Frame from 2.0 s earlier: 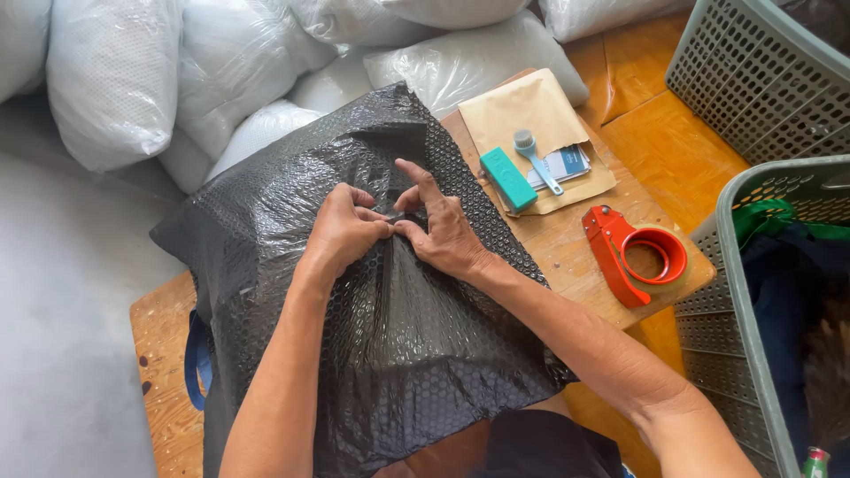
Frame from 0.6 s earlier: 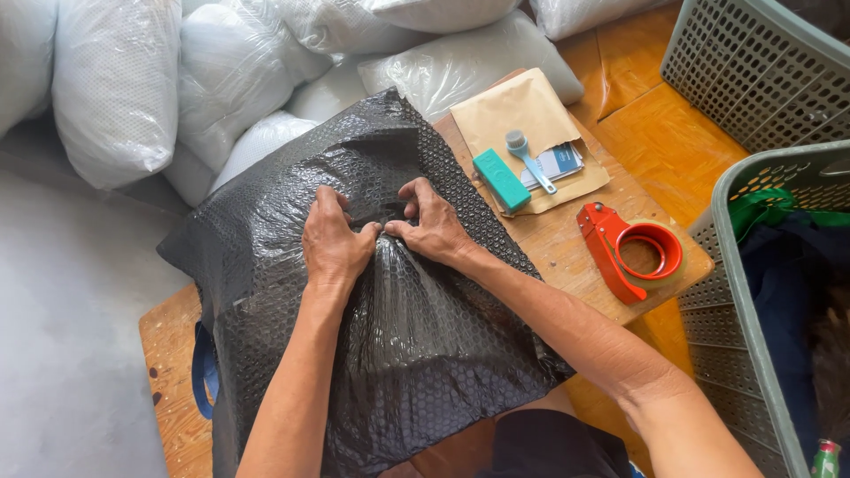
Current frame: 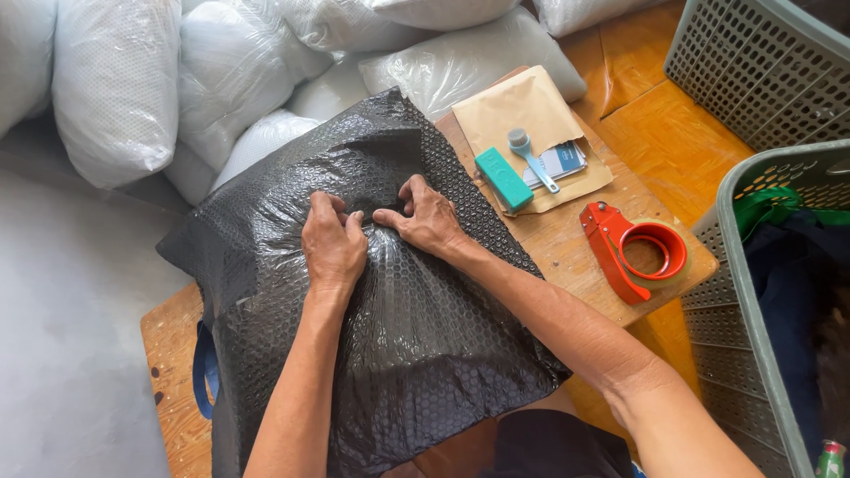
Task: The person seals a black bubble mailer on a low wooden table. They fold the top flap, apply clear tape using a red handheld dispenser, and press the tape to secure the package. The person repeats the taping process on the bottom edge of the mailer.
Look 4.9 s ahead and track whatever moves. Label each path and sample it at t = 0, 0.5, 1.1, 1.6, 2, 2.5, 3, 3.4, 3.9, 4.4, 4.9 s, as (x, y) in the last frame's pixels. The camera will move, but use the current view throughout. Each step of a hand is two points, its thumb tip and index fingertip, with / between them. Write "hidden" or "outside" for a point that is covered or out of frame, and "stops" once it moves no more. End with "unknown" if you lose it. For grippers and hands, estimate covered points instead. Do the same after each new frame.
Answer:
black bubble mailer: (372, 285) (373, 287) (371, 290) (367, 287) (369, 298) (352, 316) (325, 338) (325, 355) (306, 380) (312, 373) (316, 368)
left hand: (357, 214)/(341, 206) (357, 211)/(341, 206) (355, 207)/(341, 204) (391, 223)/(345, 205) (347, 196)/(334, 202) (220, 329)/(231, 325) (237, 337)/(230, 330) (257, 349)/(258, 342) (253, 334)/(251, 319) (269, 329)/(271, 319) (259, 324)/(243, 309)
right hand: (373, 215)/(400, 197) (399, 199)/(403, 190) (377, 294)/(373, 242) (385, 255)/(418, 214) (395, 389)/(396, 305) (411, 446)/(384, 387) (408, 434)/(387, 380) (449, 412)/(422, 363) (319, 471)/(297, 414) (292, 364)/(274, 352) (272, 309)/(252, 299)

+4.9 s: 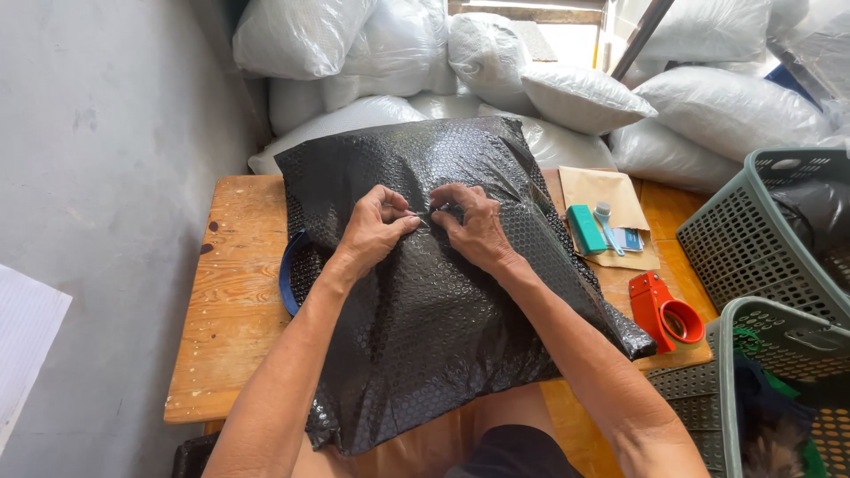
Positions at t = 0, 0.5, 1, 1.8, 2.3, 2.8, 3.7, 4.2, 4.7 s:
left hand: (417, 221)/(406, 205) (415, 220)/(401, 202) (416, 220)/(401, 201) (410, 219)/(401, 202) (408, 222)/(402, 204) (418, 221)/(415, 202) (415, 218)/(423, 211) (415, 217)/(416, 218) (410, 215)/(411, 217)
right hand: (433, 216)/(430, 199) (418, 209)/(408, 200) (414, 209)/(399, 203) (424, 210)/(400, 209) (435, 201)/(425, 180) (432, 214)/(428, 188) (430, 213)/(431, 199) (425, 214)/(423, 205) (418, 216)/(424, 215)

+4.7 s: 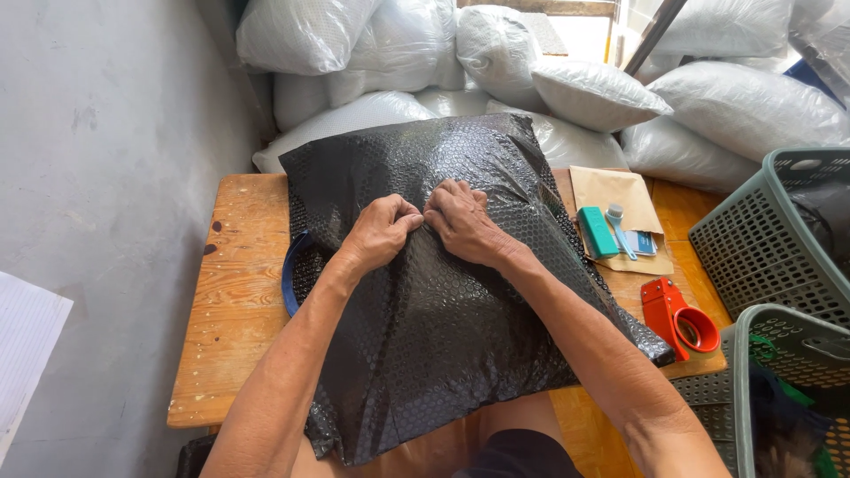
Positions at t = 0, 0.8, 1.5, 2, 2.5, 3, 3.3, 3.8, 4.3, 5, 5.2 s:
black bubble mailer: (444, 279) (444, 279) (442, 281) (442, 278) (434, 265) (447, 265) stops
red tape dispenser: (676, 319) (676, 319) (676, 319) (676, 319) (676, 319) (674, 316) (688, 327) (683, 436) (584, 424) (561, 425) (564, 422)
left hand: (418, 217)/(418, 220) (431, 221)/(420, 205) (417, 219)/(401, 205) (398, 242)/(381, 225) (392, 245)/(387, 217) (486, 300)/(449, 238) (489, 306)/(447, 233) (487, 303)/(443, 230) (553, 346)/(526, 328) (550, 354)/(517, 321) (547, 350)/(520, 308)
right hand: (426, 218)/(432, 217) (437, 215)/(435, 215) (436, 218)/(434, 214) (419, 228)/(431, 214) (582, 239)/(583, 235) (643, 325)/(672, 329) (671, 334)/(685, 341) (717, 461)/(678, 436) (614, 455)/(576, 429) (583, 451)/(555, 423) (580, 448)/(554, 423)

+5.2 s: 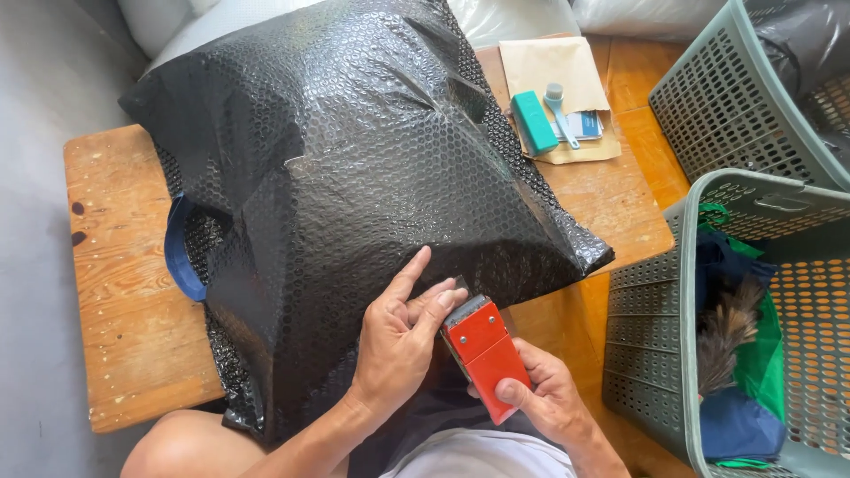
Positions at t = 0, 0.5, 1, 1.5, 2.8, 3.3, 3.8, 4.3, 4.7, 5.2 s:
red tape dispenser: (486, 357) (481, 358) (487, 362) (487, 359) (475, 368) (482, 363) (488, 364) (480, 372) (480, 375) (479, 361)
left hand: (450, 294)/(426, 244) (450, 293)/(434, 253) (436, 285)/(440, 253) (444, 285)/(443, 257) (449, 298)/(432, 266) (450, 308)/(430, 258) (482, 348)/(445, 258) (481, 349)/(441, 254) (481, 349)/(435, 255) (482, 342)/(446, 258)
right hand: (499, 385)/(478, 357) (498, 387)/(474, 367) (505, 391)/(481, 368) (503, 384)/(482, 363) (463, 420)/(471, 383) (474, 411)/(487, 386) (479, 415)/(499, 392) (467, 424)/(480, 400) (466, 424)/(480, 400) (468, 409)/(478, 381)

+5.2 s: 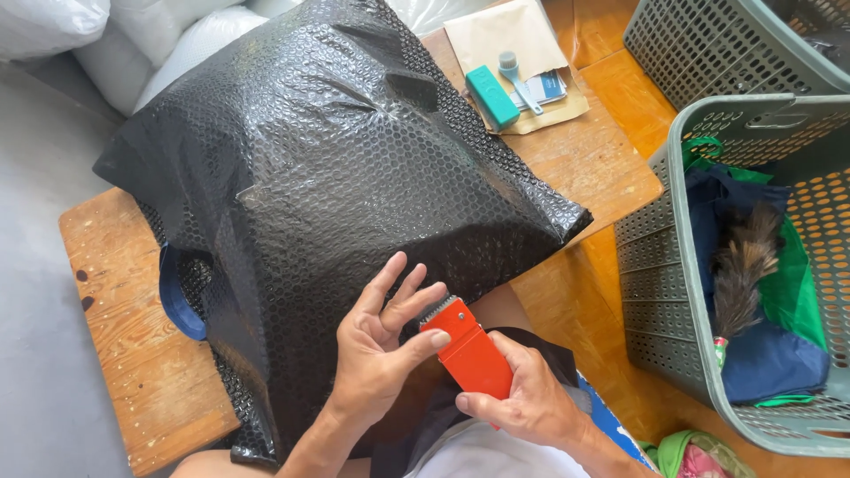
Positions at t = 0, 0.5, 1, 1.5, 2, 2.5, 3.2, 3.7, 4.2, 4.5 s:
red tape dispenser: (467, 349) (497, 323) (604, 167) (586, 182) stops
small piece of clear tape: (425, 300) (461, 326) (362, 262) (355, 262) (384, 280) (386, 281) (364, 284) (355, 273) (355, 265) (355, 274)
left hand: (445, 335)/(403, 257) (492, 365)/(479, 322) (270, 301)/(325, 226) (258, 300)/(323, 224) (347, 370)/(365, 257) (331, 401)/(269, 283) (329, 331)/(270, 233) (340, 285)/(277, 221) (342, 274)/(298, 228) (344, 281)/(294, 232)
right hand: (459, 399)/(468, 369) (484, 369)/(476, 326) (577, 191)/(612, 181) (470, 228)/(466, 221) (426, 257)/(426, 243) (402, 277)/(405, 267) (388, 289)/(389, 286) (382, 259)/(385, 218) (386, 243)/(395, 202) (365, 260)/(377, 231)

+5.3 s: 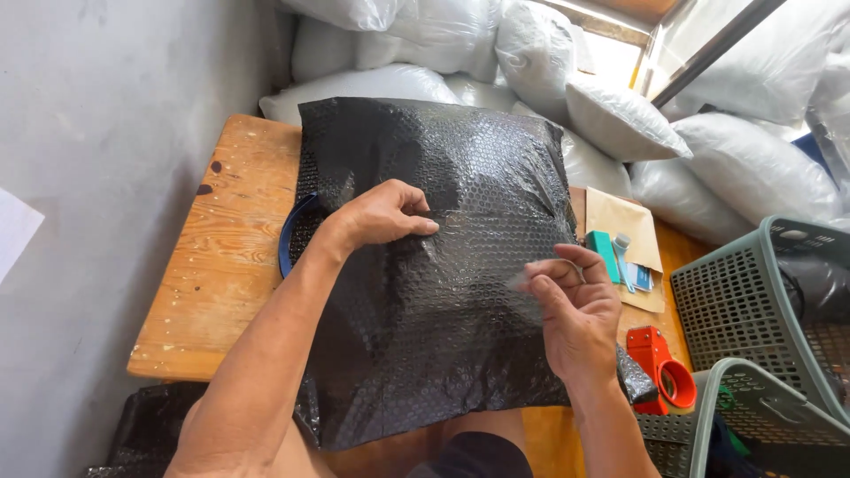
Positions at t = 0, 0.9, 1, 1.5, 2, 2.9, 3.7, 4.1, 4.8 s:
small piece of clear tape: (522, 281) (434, 207) (431, 206) (424, 205) (423, 208) (436, 196) (421, 205) stops
left hand: (436, 229)/(430, 224) (419, 224)/(405, 215) (417, 223)/(407, 215) (417, 219)/(417, 220) (413, 216)/(413, 220) (411, 217)/(411, 219) stops
right hand: (535, 281)/(561, 248) (440, 207)/(455, 158) (436, 207)/(450, 151) (427, 203)/(443, 156) (421, 206)/(444, 165) (433, 192)/(456, 155) (419, 200)/(442, 161) stops

